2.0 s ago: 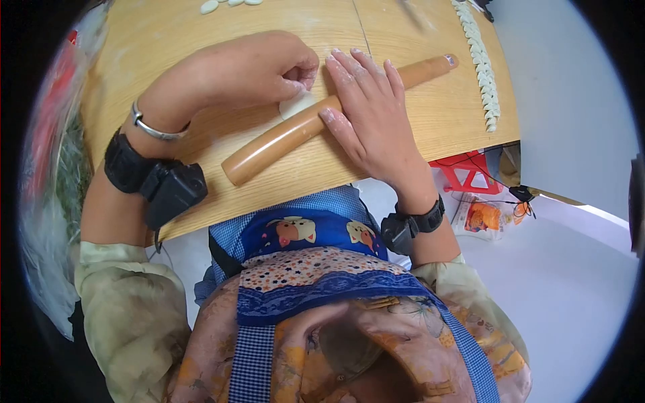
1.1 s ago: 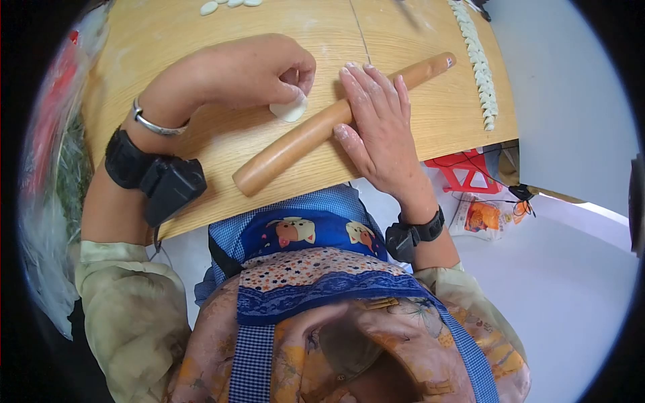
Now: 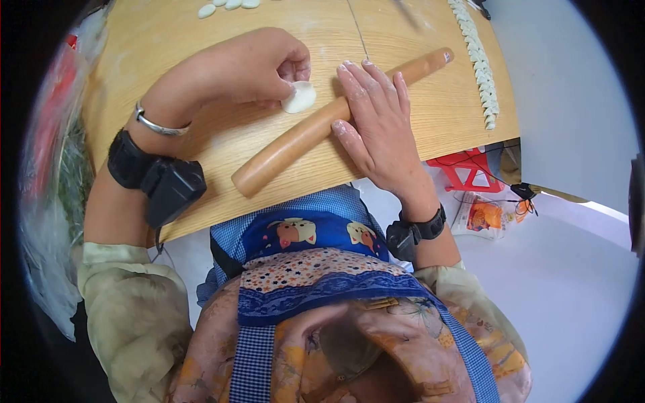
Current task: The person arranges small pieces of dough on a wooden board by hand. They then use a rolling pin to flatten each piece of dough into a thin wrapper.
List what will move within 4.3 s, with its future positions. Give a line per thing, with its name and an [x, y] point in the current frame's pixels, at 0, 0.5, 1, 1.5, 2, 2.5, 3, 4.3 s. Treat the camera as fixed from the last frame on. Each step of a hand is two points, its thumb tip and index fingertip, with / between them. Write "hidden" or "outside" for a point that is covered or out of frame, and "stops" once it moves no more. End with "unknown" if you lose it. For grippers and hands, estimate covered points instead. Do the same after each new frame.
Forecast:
wooden rolling pin: [338, 111] [321, 91] [338, 110] [318, 87] [334, 106] [319, 88] [331, 106] [322, 90]
round white dough wrapper: [297, 97] [291, 93] [294, 86] [290, 84] [291, 89] [284, 89] [291, 94] [285, 90]
left hand: [288, 90]/[289, 88] [304, 72]/[287, 83] [291, 78]/[296, 68] [306, 55]/[289, 69] [293, 76]/[288, 74] [299, 63]/[281, 75] [295, 76]/[287, 73] [299, 57]/[280, 73]
right hand: [333, 125]/[343, 74] [305, 74]/[319, 39] [334, 124]/[346, 75] [302, 68]/[315, 31] [331, 115]/[344, 67] [304, 69]/[320, 34] [329, 114]/[347, 65] [306, 72]/[321, 38]

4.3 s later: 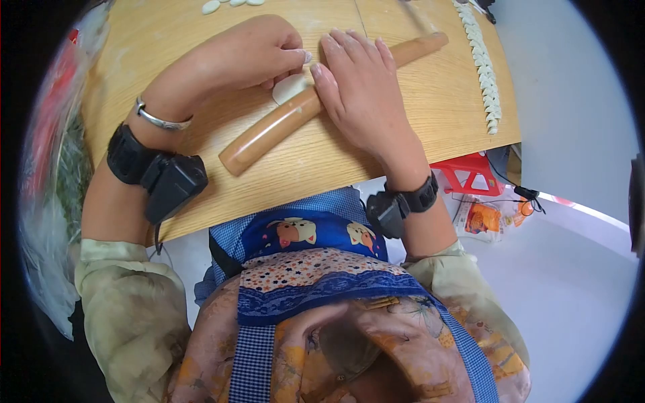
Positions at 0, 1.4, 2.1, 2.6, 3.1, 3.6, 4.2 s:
wooden rolling pin: [328, 92] [333, 98] [339, 102] [327, 91] [330, 92] [338, 102] [327, 92]
left hand: [305, 57]/[286, 73] [286, 79]/[286, 71] [284, 87]/[301, 82] [298, 64]/[289, 70] [293, 66]/[284, 67] [298, 72]/[287, 75] [283, 85]/[283, 75]
right hand: [313, 73]/[328, 39] [324, 84]/[339, 46] [333, 100]/[349, 57] [313, 70]/[329, 38] [317, 77]/[339, 37] [332, 100]/[355, 55] [321, 70]/[335, 35]

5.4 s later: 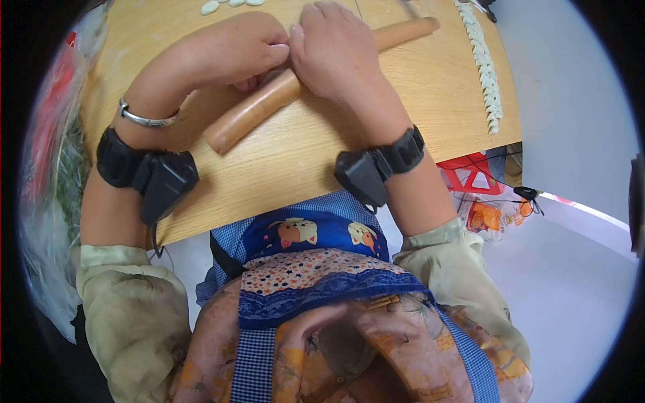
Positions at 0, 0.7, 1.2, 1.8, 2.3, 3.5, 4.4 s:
wooden rolling pin: [314, 73] [339, 103] [338, 102] [317, 72] [338, 107] [336, 103] [324, 82]
round white dough wrapper: [274, 78] [293, 81] [282, 85] [274, 77] [282, 101] [286, 94] [293, 79]
left hand: [290, 52]/[271, 69] [284, 79]/[281, 71] [281, 81]/[295, 69] [291, 42]/[277, 63] [277, 76]/[269, 71] [280, 82]/[283, 75] [283, 74]/[278, 68]
right hand: [292, 32]/[306, 24] [333, 99]/[355, 55] [330, 97]/[352, 55] [294, 35]/[310, 26] [331, 102]/[355, 58] [327, 101]/[350, 58] [311, 53]/[328, 33]

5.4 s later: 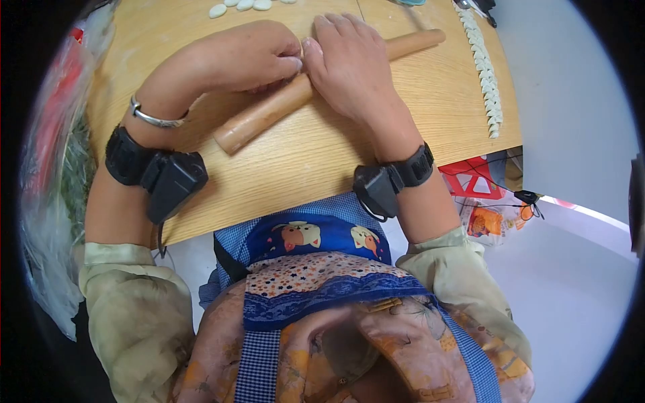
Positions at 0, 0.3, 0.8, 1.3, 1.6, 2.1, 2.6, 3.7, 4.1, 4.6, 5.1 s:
wooden rolling pin: [324, 79] [340, 104] [337, 99] [325, 79] [342, 105] [342, 102] [341, 102] [346, 104] [345, 105] [335, 93] [331, 90]
round white dough wrapper: [297, 91] [297, 93] [289, 89] [294, 75] [285, 87] [296, 90] [305, 90] [307, 91] [302, 90] [293, 94] [289, 92]
left hand: [293, 67]/[276, 74] [287, 77]/[285, 72] [299, 61]/[287, 73] [293, 67]/[285, 67] [276, 71]/[277, 63] [288, 76]/[291, 69] [305, 76]/[296, 70] [308, 76]/[305, 70] [302, 79]/[299, 73] [294, 72]/[278, 74] [294, 72]/[281, 73]
right hand: [307, 47]/[321, 25] [335, 95]/[353, 55] [331, 89]/[348, 51] [306, 47]/[317, 22] [342, 97]/[357, 59] [339, 95]/[353, 57] [339, 94]/[354, 57] [347, 107]/[365, 63] [345, 105]/[364, 61] [329, 79]/[352, 44] [324, 71]/[345, 38]

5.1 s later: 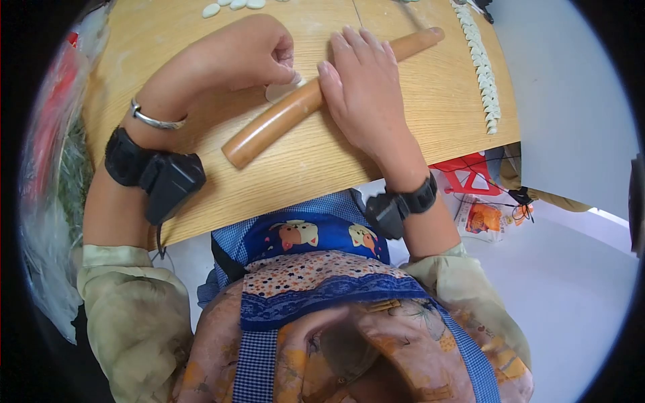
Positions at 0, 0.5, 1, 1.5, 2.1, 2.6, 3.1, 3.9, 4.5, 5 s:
wooden rolling pin: [326, 87] [337, 97] [319, 78] [339, 101] [320, 78] [338, 99] [317, 73] [339, 99] [330, 89] [313, 69]
round white dough wrapper: [284, 90] [286, 92] [279, 84] [290, 91] [287, 78] [293, 88] [296, 85] [300, 81] [278, 84] [273, 75]
left hand: [288, 69]/[275, 71] [286, 79]/[284, 73] [287, 72]/[279, 69] [287, 76]/[285, 74] [296, 57]/[282, 64] [287, 77]/[284, 72] [297, 43]/[284, 64] [302, 71]/[304, 69] [289, 48]/[276, 59] [280, 56]/[271, 61]
right hand: [319, 68]/[339, 35] [336, 98]/[356, 57] [304, 56]/[324, 26] [337, 106]/[357, 61] [305, 56]/[321, 24] [339, 102]/[356, 58] [298, 46]/[313, 18] [344, 101]/[360, 58] [330, 80]/[345, 44] [290, 36]/[302, 8]

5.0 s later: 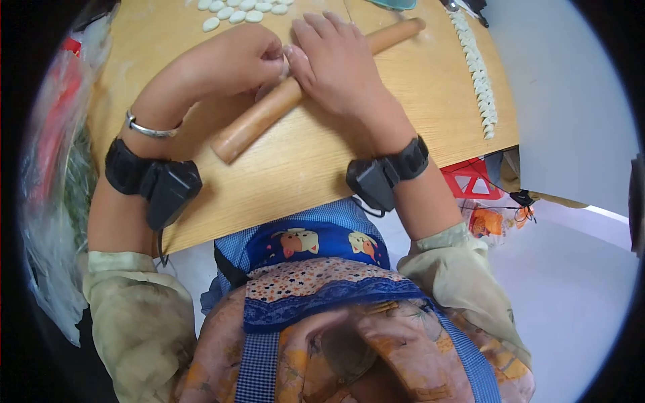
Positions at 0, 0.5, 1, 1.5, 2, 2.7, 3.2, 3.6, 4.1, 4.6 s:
wooden rolling pin: [310, 81] [341, 101] [325, 95] [320, 91] [336, 107] [345, 117] [345, 116] [345, 117] [341, 115] [310, 85]
round white dough wrapper: [272, 88] [283, 95] [287, 100] [284, 96] [300, 116] [279, 78] [280, 86] [298, 97] [286, 105] [274, 92]
left hand: [279, 69]/[270, 74] [283, 82]/[284, 78] [292, 64]/[282, 75] [285, 76]/[279, 77] [295, 90]/[297, 78] [272, 69]/[270, 55] [274, 74]/[274, 66] [298, 89]/[294, 85] [289, 89]/[282, 89] [281, 61]/[273, 79]
right hand: [288, 49]/[299, 21] [334, 107]/[343, 66] [317, 85]/[328, 50] [310, 75]/[323, 38] [336, 115]/[352, 69] [338, 126]/[344, 95] [338, 125]/[344, 94] [337, 125]/[343, 95] [333, 117]/[340, 87] [283, 49]/[294, 25]

